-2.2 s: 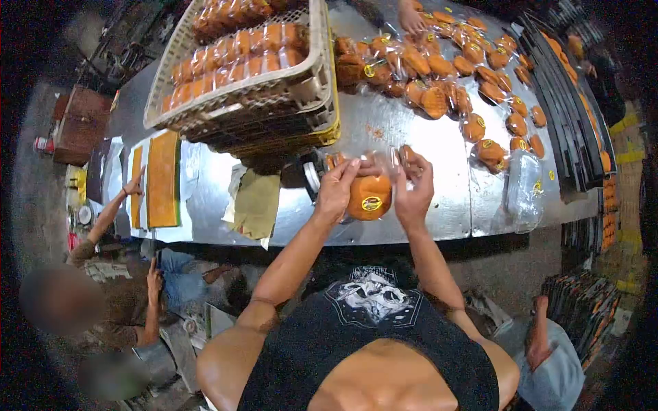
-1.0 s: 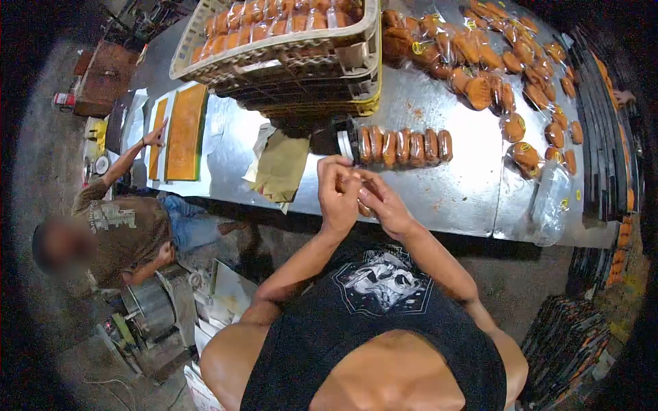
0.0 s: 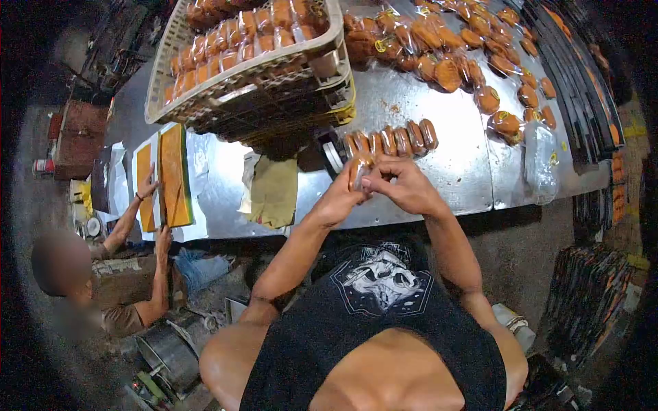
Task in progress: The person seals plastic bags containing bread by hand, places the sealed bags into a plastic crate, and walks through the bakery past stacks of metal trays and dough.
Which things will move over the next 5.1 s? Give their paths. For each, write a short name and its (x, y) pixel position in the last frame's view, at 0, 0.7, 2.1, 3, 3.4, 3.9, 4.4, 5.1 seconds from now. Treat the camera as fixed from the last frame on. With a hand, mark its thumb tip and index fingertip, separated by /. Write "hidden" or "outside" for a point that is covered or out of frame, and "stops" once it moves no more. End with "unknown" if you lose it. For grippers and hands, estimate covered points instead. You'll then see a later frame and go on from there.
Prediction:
round bun in clear bag: (360, 173) (439, 132) stops
round bun in clear bag: (446, 76) (455, 74) (371, 186) (380, 201) (340, 208) (328, 197) (395, 195) (451, 135)
left hand: (372, 191)/(367, 155) (453, 79)/(459, 66) (365, 162)/(372, 153) (374, 179)/(372, 185) (325, 205)/(330, 193) (332, 207)/(324, 183) (381, 164)/(391, 164) (432, 73)/(429, 78)
right hand: (362, 185)/(372, 186) (433, 145)/(450, 127) (381, 175)/(382, 155) (383, 192)/(388, 192) (342, 182)/(349, 181) (361, 194)/(372, 197) (404, 195)/(404, 167) (455, 148)/(465, 135)

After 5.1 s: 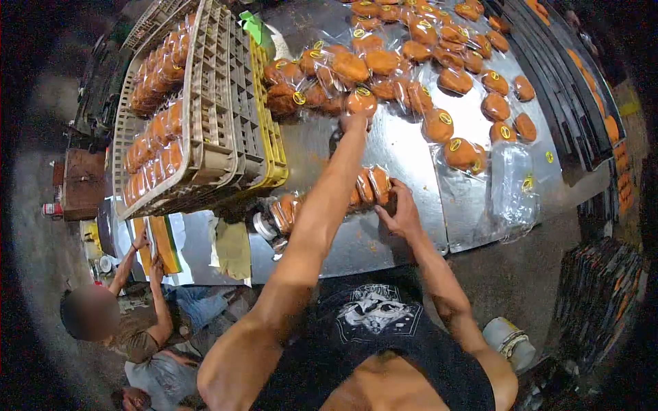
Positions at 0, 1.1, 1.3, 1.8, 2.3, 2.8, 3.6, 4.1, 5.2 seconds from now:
round bun in clear bag: (360, 103) (281, 254) (288, 250) (317, 247) (270, 285) (234, 278) (307, 268) (407, 186) hidden
round bun in clear bag: hidden hidden hidden hidden hidden (328, 108) (328, 108) (325, 90) (300, 244)
left hand: (368, 109)/(366, 115) (271, 219)/(286, 214) (284, 226)/(294, 213) (323, 231)/(320, 229) (265, 263)/(258, 260) (232, 271)/(235, 257) (294, 234)/(320, 234) (339, 77)/(318, 77) (288, 238)/(295, 220)
right hand: (382, 204)/(393, 187) (304, 214)/(310, 198) (305, 229)/(309, 205) (332, 210)/(332, 207) (274, 274)/(276, 266) (263, 257)/(273, 256) (318, 265)/(320, 242) (383, 196)/(402, 173) (306, 236)/(310, 228)

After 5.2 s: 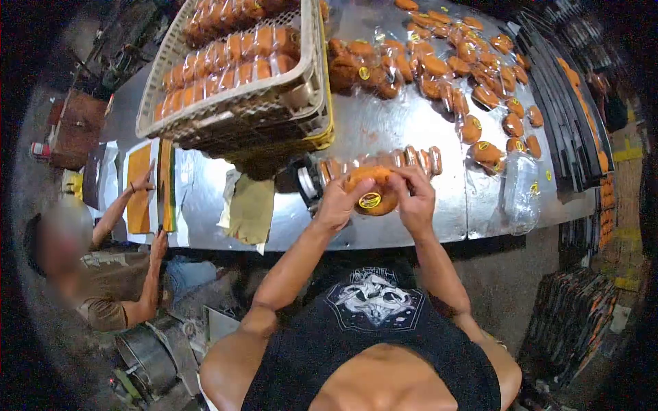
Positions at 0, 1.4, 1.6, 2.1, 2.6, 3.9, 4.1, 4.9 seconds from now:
round bun in clear bag: (373, 191) (371, 223) (344, 237) (289, 225) (333, 214) hidden hidden hidden
round bun in clear bag: hidden hidden hidden hidden hidden (446, 149) (396, 179) (370, 210)
left hand: (369, 180)/(372, 167) (365, 201)/(366, 202) (332, 216)/(328, 217) (272, 219)/(280, 208) (343, 230)/(342, 201) (437, 169)/(427, 143) (393, 173)/(384, 156) (375, 196)/(366, 176)
right hand: (392, 178)/(394, 172) (376, 194)/(381, 193) (340, 230)/(340, 218) (308, 210)/(315, 212) (333, 223)/(342, 226) (447, 153)/(446, 147) (412, 169)/(410, 165) (381, 190)/(374, 175)

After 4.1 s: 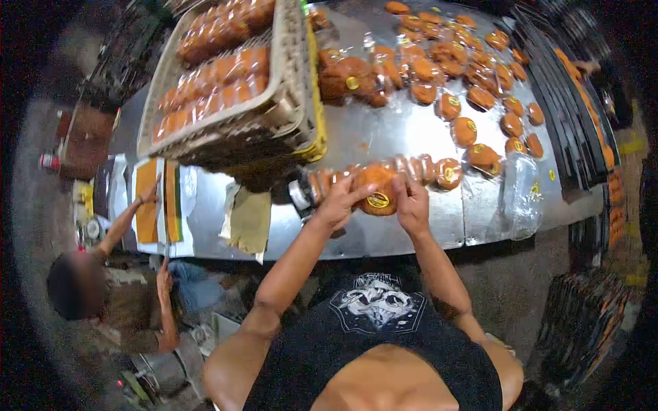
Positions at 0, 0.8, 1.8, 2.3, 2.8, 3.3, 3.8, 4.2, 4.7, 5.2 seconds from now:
round bun in clear bag: (377, 190) (347, 223) (307, 250) (273, 234) (344, 233) (440, 168) hidden hidden hidden hidden
row of bagged buns: hidden hidden hidden hidden hidden hidden (419, 168) (427, 143) (172, 19) (176, 47)
left hand: (372, 185)/(367, 167) (351, 209)/(342, 190) (297, 235)/(284, 222) (271, 232)/(272, 217) (348, 239)/(354, 217) (437, 158)/(429, 149) (421, 182)/(403, 161) (417, 156)/(379, 123) (153, 25)/(138, 32) (149, 59)/(144, 57)
right hand: (392, 179)/(392, 175) (357, 203)/(351, 188) (308, 249)/(309, 235) (306, 235)/(315, 234) (353, 230)/(368, 221) (456, 180)/(467, 161) (428, 174)/(447, 146) (426, 160)/(454, 131) (168, 24)/outside (162, 37)/(180, 22)

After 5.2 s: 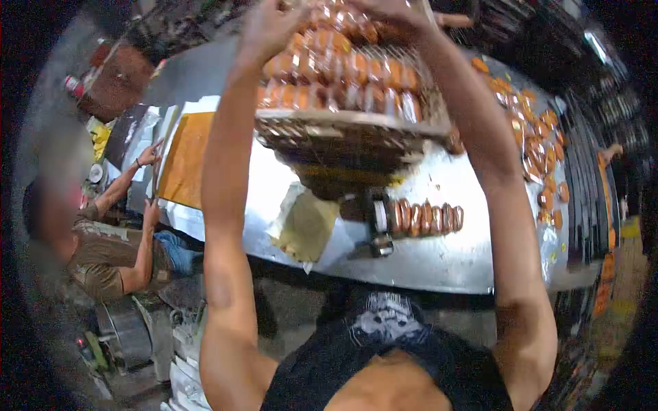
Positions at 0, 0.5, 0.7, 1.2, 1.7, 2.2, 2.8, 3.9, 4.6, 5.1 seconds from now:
row of bagged buns: (434, 219) (436, 218) (440, 217) (486, 90) (378, 37) hidden hidden hidden hidden hidden
round bun in clear bag: (521, 221) (521, 221) (521, 221) (521, 221) (521, 221) (522, 223) (483, 242) (425, 271) (457, 262) (446, 267)
round bun in clear bag: (525, 231) (525, 231) (525, 231) (525, 231) (525, 231) (526, 229) (501, 230) (496, 229) stops
left hand: (300, 10)/(286, 4) (431, 231)/(423, 219) (448, 218)/(435, 212) (480, 122)/(457, 80) (376, 23)/(368, 18) (464, 255)/(463, 240) (500, 253)/(497, 233) (435, 247)/(439, 250) (482, 230)/(474, 208) (474, 255)/(468, 250)
right hand: outside (436, 227)/(463, 202) (448, 224)/(473, 207) (518, 120)/(531, 93) (383, 38)/(381, 26) (519, 224)/(531, 210) (516, 256)/(527, 233) (449, 264)/(450, 258) (479, 252)/(475, 245) (480, 246)/(481, 242)

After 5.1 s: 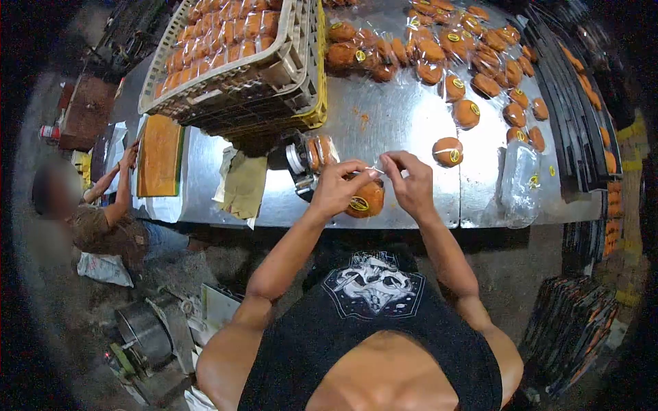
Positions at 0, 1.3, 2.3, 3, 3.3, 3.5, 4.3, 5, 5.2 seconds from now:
round bun in clear bag: (363, 196) (277, 198) (343, 147) stops
round bun in clear bag: (447, 152) (447, 152) (447, 152) (388, 162) (347, 175) (333, 190) (311, 212) (274, 195) (284, 188)
left hand: (374, 173)/(371, 170) (274, 209)/(274, 185) (280, 147)/(283, 143) (398, 147)/(393, 137) (330, 140)/(344, 141) (312, 157)/(324, 152) (290, 194)/(290, 200) (258, 195)/(261, 182) (276, 203)/(272, 177)
right hand: (383, 162)/(385, 157) (317, 196)/(327, 196) (361, 153)/(376, 130) (414, 145)/(412, 138) (374, 141)/(381, 128) (333, 170)/(334, 157) (299, 201)/(307, 208) (287, 199)/(295, 200) (302, 200)/(314, 202)

